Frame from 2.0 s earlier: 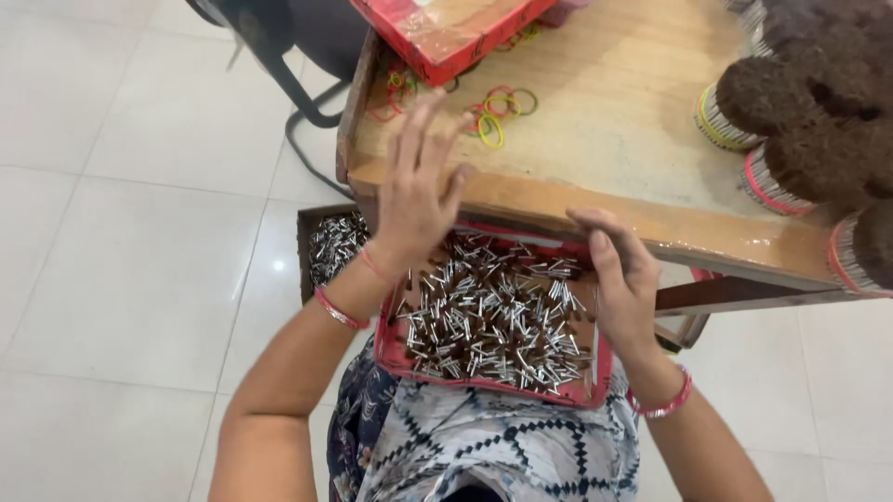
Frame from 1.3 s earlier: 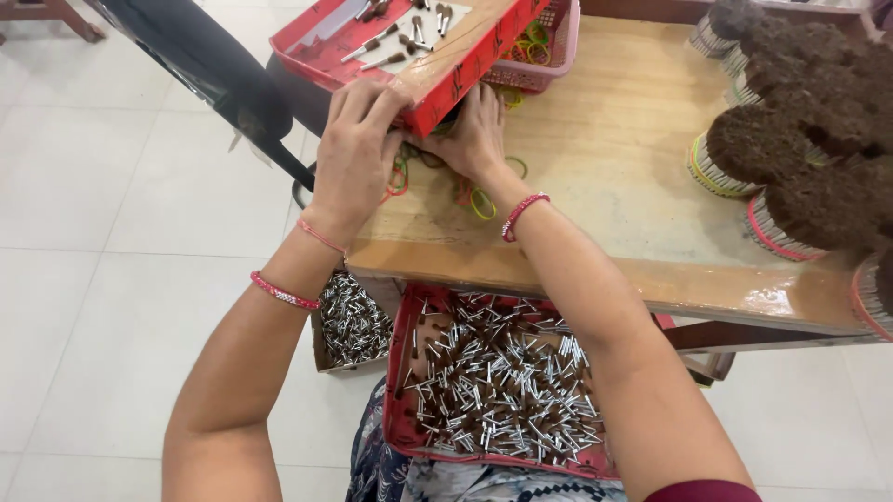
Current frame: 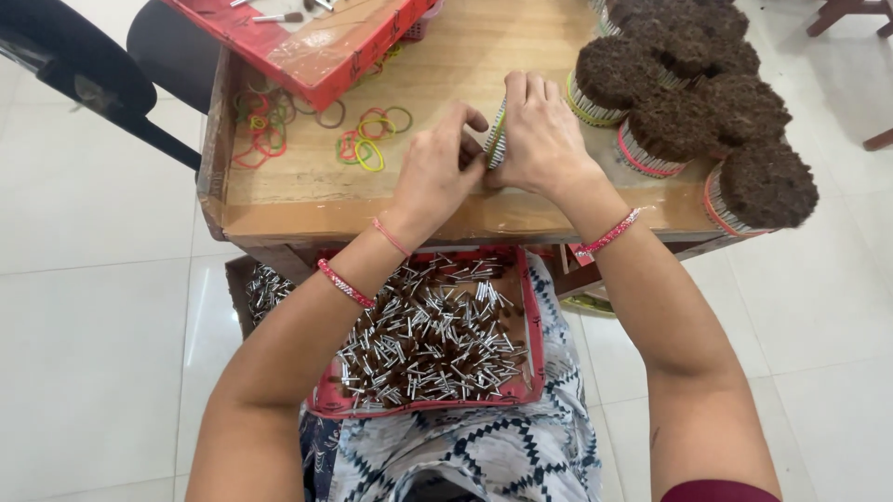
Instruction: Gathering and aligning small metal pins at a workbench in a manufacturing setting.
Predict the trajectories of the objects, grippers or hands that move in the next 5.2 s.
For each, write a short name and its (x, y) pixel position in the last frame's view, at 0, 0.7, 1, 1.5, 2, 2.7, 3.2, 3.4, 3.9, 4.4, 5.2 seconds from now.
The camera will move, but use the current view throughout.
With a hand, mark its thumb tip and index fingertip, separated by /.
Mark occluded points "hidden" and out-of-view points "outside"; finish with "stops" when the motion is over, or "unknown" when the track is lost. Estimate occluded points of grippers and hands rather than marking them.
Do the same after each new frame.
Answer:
large bundle of metal pins with brown bristles: (502, 137) (514, 151) (535, 130) (493, 145) (491, 146) (506, 160) (521, 139) (512, 144) (497, 149) (501, 144) (490, 130)
yellow-green rubber band: (497, 137) (454, 125) hidden hidden hidden hidden hidden hidden hidden hidden hidden
pink rubber band: hidden (526, 170) (540, 150) (515, 144) (491, 138) (509, 100) (427, 86) (372, 131) stops
yellow-green rubber band: hidden hidden hidden hidden hidden hidden (527, 154) (512, 148) (493, 156) (487, 160) hidden
left hand: (482, 160)/(477, 129) (426, 70)/(414, 54) (389, 117)/(388, 107) (471, 168)/(468, 139) (472, 180)/(466, 129) (510, 116)/(510, 111) (421, 97)/(413, 90) (471, 160)/(471, 144) (484, 166)/(478, 110) (481, 168)/(469, 117) (415, 143)/(410, 139)
right hand: (489, 174)/(513, 85) (502, 199)/(530, 92) (513, 172)/(568, 73) (475, 188)/(506, 87) (487, 180)/(504, 88) (505, 187)/(519, 95) (504, 180)/(550, 75) (497, 186)/(529, 79) (493, 171)/(517, 82) (495, 186)/(518, 87) (488, 173)/(506, 74)

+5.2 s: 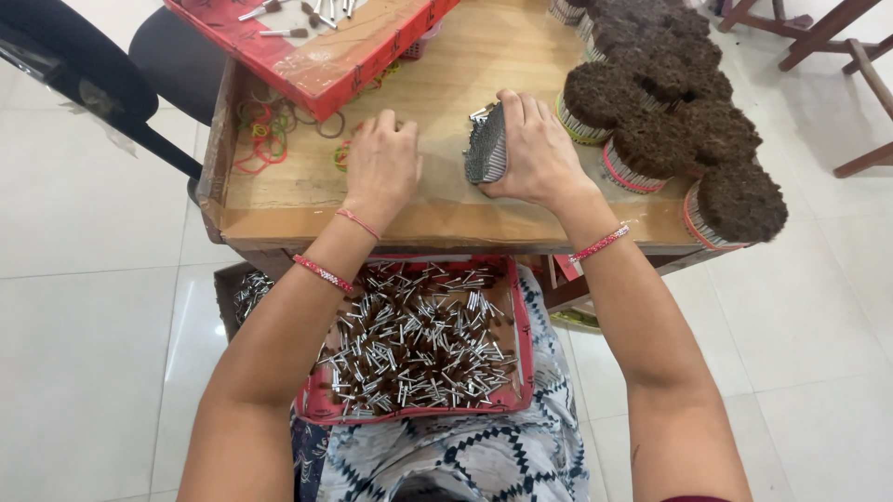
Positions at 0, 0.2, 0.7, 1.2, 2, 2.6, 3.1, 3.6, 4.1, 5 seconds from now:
large bundle of metal pins with brown bristles: (487, 144) (481, 146) (475, 143) (473, 146) (469, 139) (474, 121) (484, 116) (488, 134) stops
handful of metal pins with brown bristles: hidden hidden hidden hidden hidden hidden hidden (513, 170) (465, 296) (426, 319)
left hand: (413, 151)/(408, 147) (389, 135)/(391, 121) (428, 120)/(433, 104) (392, 220)/(404, 206) (287, 353)/(296, 341) (281, 360)/(273, 342) (307, 373)/(300, 349) (310, 370)/(307, 344) (458, 360)/(441, 286) (401, 286)/(420, 275)
right hand: (482, 185)/(505, 91) (479, 185)/(494, 90) (473, 191)/(481, 87) (455, 220)/(473, 84) (463, 214)/(476, 147) (463, 200)/(457, 161) (469, 180)/(468, 168) (493, 176)/(507, 155) (449, 305)/(436, 287) (444, 298)/(424, 287)

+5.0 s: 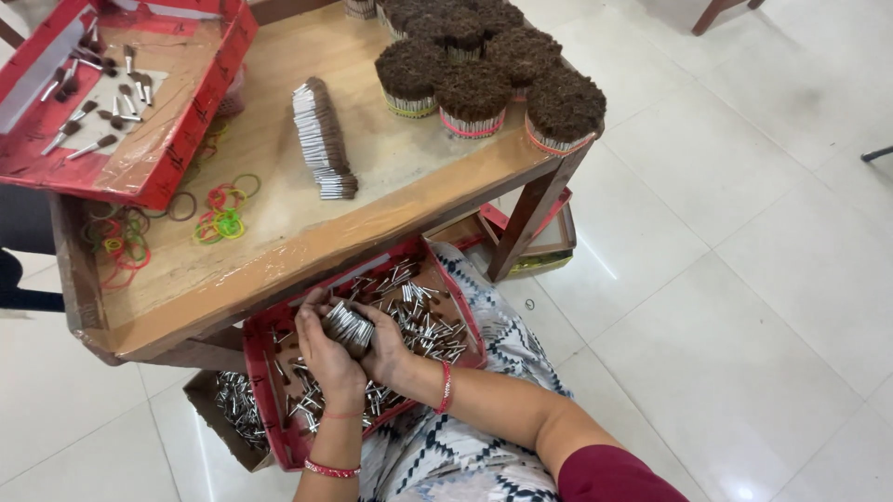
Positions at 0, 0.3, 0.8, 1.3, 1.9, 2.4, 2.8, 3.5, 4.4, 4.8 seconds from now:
handful of metal pins with brown bristles: (347, 328) (347, 321) (367, 308) (391, 310) (377, 318) (377, 312) (396, 311) (386, 306) (394, 312) (394, 313)
left hand: (302, 311)/(318, 293) (307, 303)/(320, 283) (364, 297)/(363, 272) (383, 305)/(382, 278) (366, 291)/(364, 270) (363, 286)/(360, 266) (386, 299)/(385, 275) (369, 285)/(372, 261) (380, 286)/(380, 266) (378, 288)/(381, 266)
right hand: (360, 302)/(337, 301) (357, 297)/(337, 301) (372, 282)/(348, 274) (387, 281)/(364, 276) (389, 291)/(371, 286) (385, 287)/(367, 281) (388, 281)/(366, 276) (383, 287)/(364, 290) (398, 285)/(378, 275) (382, 281)/(363, 290)

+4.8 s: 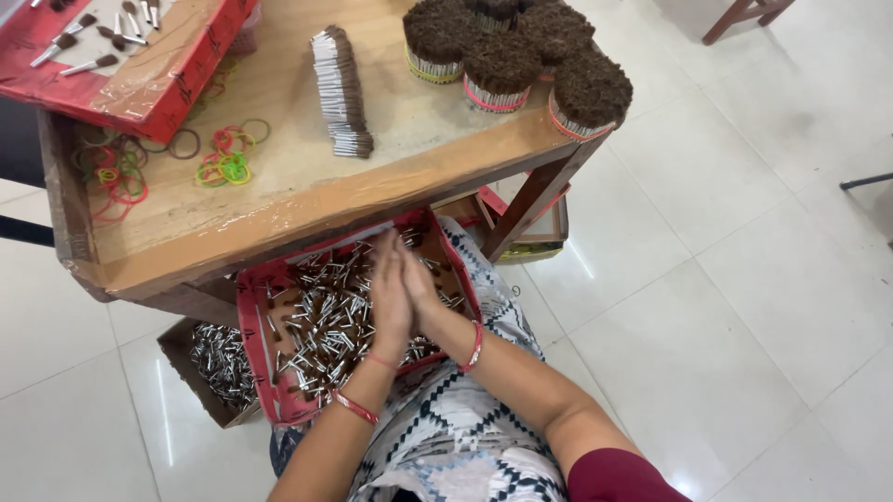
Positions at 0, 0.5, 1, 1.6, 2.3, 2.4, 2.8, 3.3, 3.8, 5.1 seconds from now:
handful of metal pins with brown bristles: (403, 279) (401, 280) (396, 276) (412, 271) (407, 269) (405, 269) (395, 270) (385, 272) (375, 277) (374, 282)
left hand: (391, 252)/(394, 230) (390, 248)/(388, 227) (384, 245)/(384, 224) (403, 254)/(403, 233) (396, 251)/(388, 221) (411, 250)/(394, 221) (366, 237)/(376, 219) (375, 306)/(367, 293) (372, 308)/(366, 299) (377, 308)/(367, 301)
right hand: (394, 246)/(372, 254) (393, 245)/(372, 246) (390, 244)/(365, 251) (406, 239)/(382, 236) (397, 242)/(372, 246) (411, 245)/(383, 226) (407, 242)/(377, 235) (400, 243)/(380, 237) (386, 250)/(370, 250) (397, 250)/(364, 261)

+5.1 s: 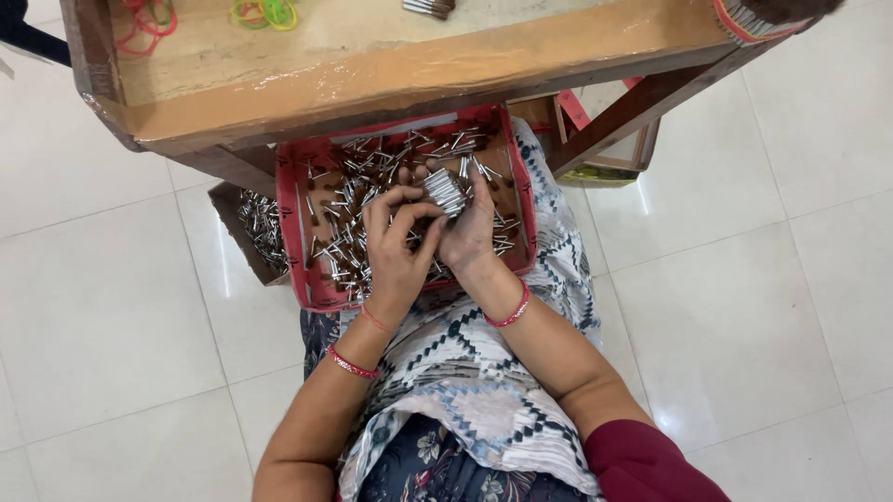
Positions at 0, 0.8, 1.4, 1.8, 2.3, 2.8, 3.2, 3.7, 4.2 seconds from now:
handful of metal pins with brown bristles: (441, 192) (439, 190) (435, 194) (421, 209) (434, 194) (447, 198) (453, 203) (463, 198) (462, 196)
left hand: (442, 221)/(434, 211) (432, 220)/(422, 213) (426, 218)/(416, 217) (382, 199)/(378, 177) (451, 184)/(443, 149) (451, 187)/(455, 158) (459, 172)/(463, 141) (467, 170)/(472, 142) (461, 173)/(464, 149)
right hand: (472, 162)/(435, 166) (471, 159)/(433, 161) (469, 161)/(431, 165) (454, 175)/(425, 173) (446, 184)/(413, 177) (463, 173)/(438, 152) (457, 168)/(434, 163) stops

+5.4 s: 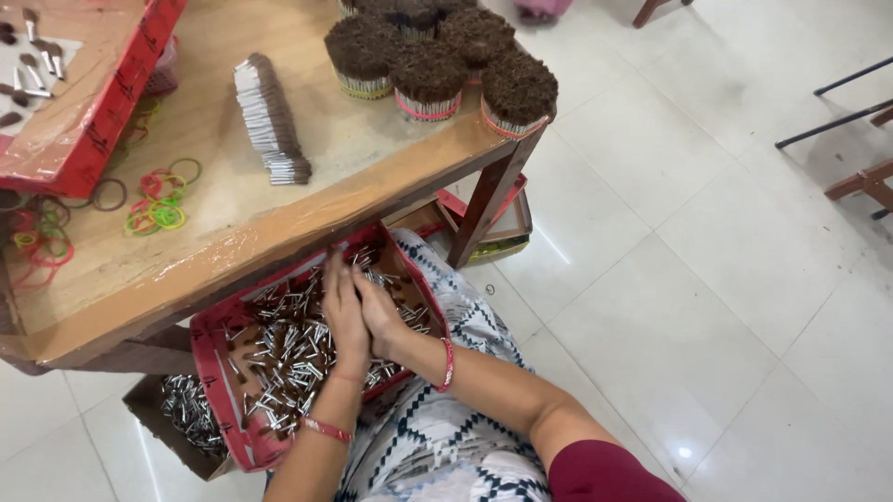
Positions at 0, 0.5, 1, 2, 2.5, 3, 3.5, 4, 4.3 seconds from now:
handful of metal pins with brown bristles: (359, 297) (356, 295) (351, 293) (368, 284) (369, 275) (364, 281) (358, 286) (348, 286) (345, 285)
left hand: (343, 269)/(339, 249) (344, 271)/(340, 250) (342, 266)/(340, 247) (340, 261)/(339, 249) (338, 257)/(328, 238) (350, 255)/(338, 231) (332, 261)/(340, 245) (336, 327)/(328, 320) (336, 327)/(326, 320)
right hand: (359, 273)/(347, 269) (354, 270)/(335, 270) (350, 277)/(336, 269) (365, 257)/(345, 259) (369, 249)/(344, 254) (370, 249)/(344, 246) (369, 262)/(342, 258) (358, 258)/(332, 252) (362, 251)/(326, 255)

